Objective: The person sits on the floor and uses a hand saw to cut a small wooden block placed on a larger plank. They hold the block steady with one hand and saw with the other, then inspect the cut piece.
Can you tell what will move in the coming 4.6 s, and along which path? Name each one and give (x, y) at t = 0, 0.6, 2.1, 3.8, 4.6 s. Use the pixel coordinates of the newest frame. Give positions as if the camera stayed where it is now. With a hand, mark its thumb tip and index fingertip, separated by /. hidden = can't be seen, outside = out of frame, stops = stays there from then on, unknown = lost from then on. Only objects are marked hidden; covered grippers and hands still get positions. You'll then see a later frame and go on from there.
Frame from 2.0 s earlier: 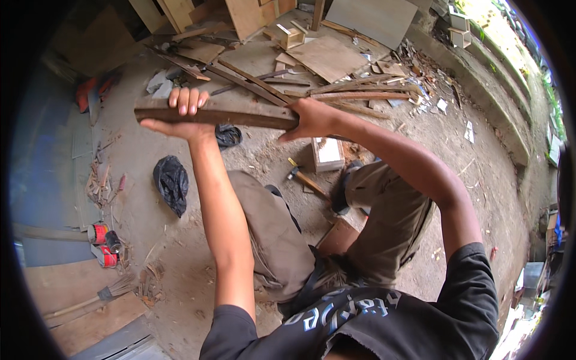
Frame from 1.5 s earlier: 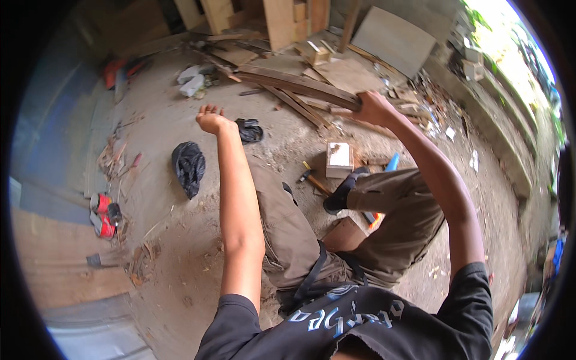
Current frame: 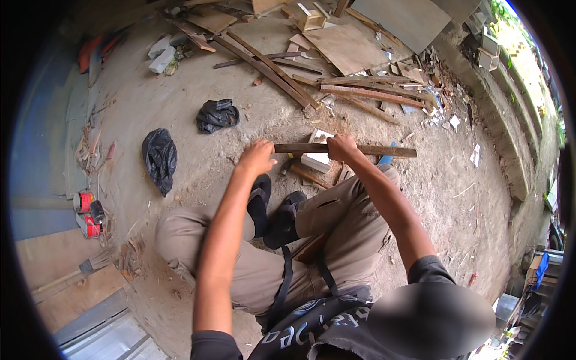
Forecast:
long dark wooden strip: (333, 149) (331, 140) (323, 135) (319, 140) (319, 140)
hand saw with orange handle: (384, 162) (384, 162) (384, 162) (366, 182) (389, 111)
left hand: (275, 165)/(272, 151) (313, 161)/(307, 162) (301, 156)/(299, 147) (341, 110)/(340, 100) (273, 137)/(263, 125)
right hand: (335, 151)/(335, 148) (338, 156)/(341, 153) (342, 147)/(344, 130) (353, 202)/(356, 198) (404, 143)/(394, 155)

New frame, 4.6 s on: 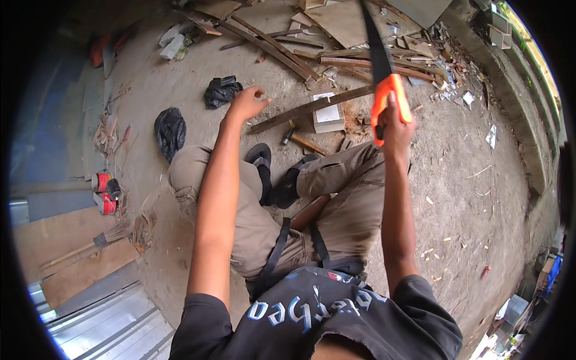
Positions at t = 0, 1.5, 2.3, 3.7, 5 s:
long dark wooden strip: (315, 106) (333, 122) (322, 115) (319, 110) (319, 106)
hand saw with orange handle: (383, 72) (339, 90) (337, 93) (346, 153) (344, 150)
left hand: (268, 101)/(261, 92) (264, 136)/(265, 140) (294, 128)/(287, 115) (301, 118)/(297, 110) (301, 116)/(295, 109)
right hand: (392, 96)/(385, 110) (332, 106)/(333, 103) (328, 106)/(331, 105) (341, 161)/(344, 165) (345, 164)/(348, 168)

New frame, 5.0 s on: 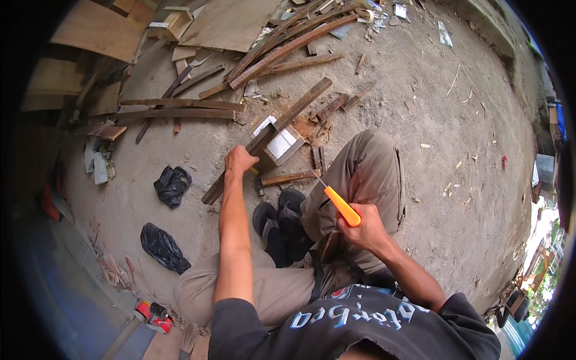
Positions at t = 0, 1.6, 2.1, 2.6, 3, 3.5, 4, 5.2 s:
long dark wooden strip: (266, 136) (267, 141) (268, 138) (276, 132) (273, 134) (275, 133) (282, 130) (287, 129)
thin brown wooden strip: hidden hidden hidden (229, 184) (215, 155) (218, 164) stops
hand saw with orange handle: (324, 184) (321, 174) (322, 170) (377, 183) (376, 187) (364, 194) (351, 183) (342, 173)
left hand: (257, 160)/(246, 155) (258, 161)/(250, 157) (261, 158)/(254, 152) (268, 152)/(256, 143) (228, 150)/(208, 148) (276, 140)/(266, 130) (290, 132)/(285, 122) (288, 111)/(274, 110)
right hand: (338, 219)/(343, 217) (341, 205)/(344, 206) (342, 202)/(345, 205) (390, 218)/(394, 233) (390, 220)/(392, 232) (378, 234)/(380, 242) (363, 220)/(367, 225) (357, 211)/(363, 217)

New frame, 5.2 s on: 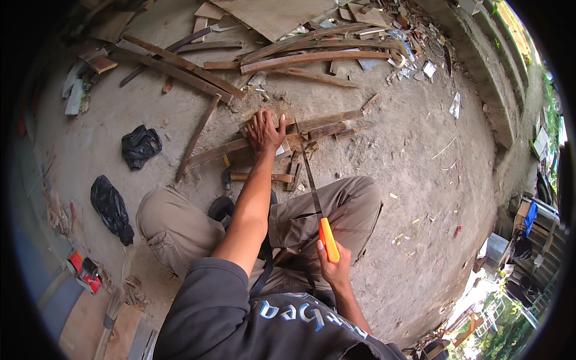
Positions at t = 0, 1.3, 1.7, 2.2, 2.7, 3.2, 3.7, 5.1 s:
long dark wooden strip: (275, 135) (250, 144) (237, 145) (240, 136) (236, 126) (242, 132) (260, 139) (272, 143)
hand saw with orange handle: (317, 202) (299, 217) (281, 212) (282, 201) (286, 193) (292, 201) (309, 209) (318, 203)
left hand: (283, 118)/(270, 110) (251, 153)/(236, 146) (246, 149)/(231, 146) (241, 143)/(233, 139) (238, 136)/(230, 130) (240, 141)/(233, 136) (257, 147)/(250, 125) (277, 123)/(264, 109)
right hand: (319, 242)/(322, 249) (301, 249)/(308, 253) (290, 246)/(295, 246) (291, 240)/(298, 242) (294, 231)/(302, 233) (300, 238)/(304, 238) (310, 242)/(315, 244) (318, 241)/(321, 242)

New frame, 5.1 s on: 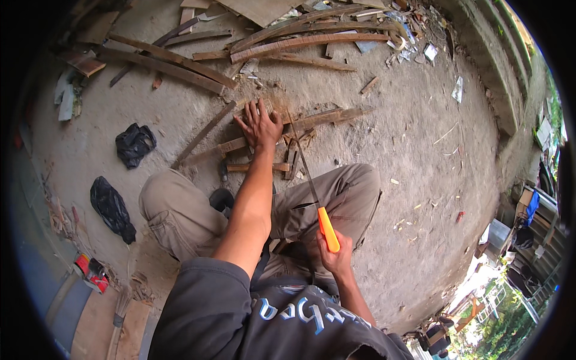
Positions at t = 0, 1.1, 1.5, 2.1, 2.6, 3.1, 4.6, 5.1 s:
hand saw with orange handle: (316, 196) (311, 210) (358, 302) (314, 215) (317, 189) (314, 177) (311, 170) (310, 174)
left hand: (272, 113)/(258, 99) (262, 128)/(255, 112) (245, 109)/(236, 93) (255, 117)/(240, 101) (260, 111)/(248, 102) (265, 112)/(255, 105) stops
right hand: (317, 235)/(319, 236) (313, 235)/(317, 240) (350, 318)/(343, 311) (311, 252)/(313, 257) (320, 233)/(327, 246) (316, 220)/(327, 236) (314, 210)/(324, 225) (308, 213)/(315, 225)

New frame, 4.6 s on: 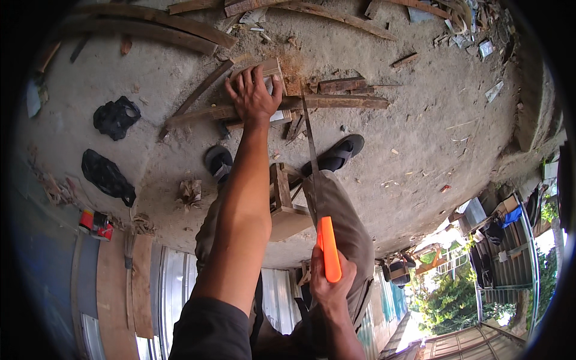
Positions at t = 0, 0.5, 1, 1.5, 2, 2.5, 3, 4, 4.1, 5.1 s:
long dark wooden strip: (275, 104) (279, 104) (277, 103) (276, 103) (279, 101) (283, 95) (271, 99) (265, 117) stops
hand saw with orange handle: (319, 198) (316, 196) (315, 196) (309, 208) (311, 169) (312, 192) (314, 191) (310, 200) (309, 201) (317, 191)
left hand: (274, 77)/(260, 66) (271, 78)/(258, 67) (271, 78)/(259, 65) (272, 78)/(261, 65) (272, 72)/(261, 60) (269, 69)/(259, 60) (272, 70)/(260, 63) (259, 76)/(228, 76) (261, 76)/(229, 76) (271, 81)/(237, 77)
right hand: (314, 249)/(319, 261) (308, 244)/(312, 253) (309, 246)/(312, 254) (299, 256)/(306, 266) (306, 212)/(308, 212) (306, 233)/(309, 231) (307, 226)/(310, 232) (305, 230)/(309, 233) (305, 230)/(309, 234) (318, 225)/(319, 228)

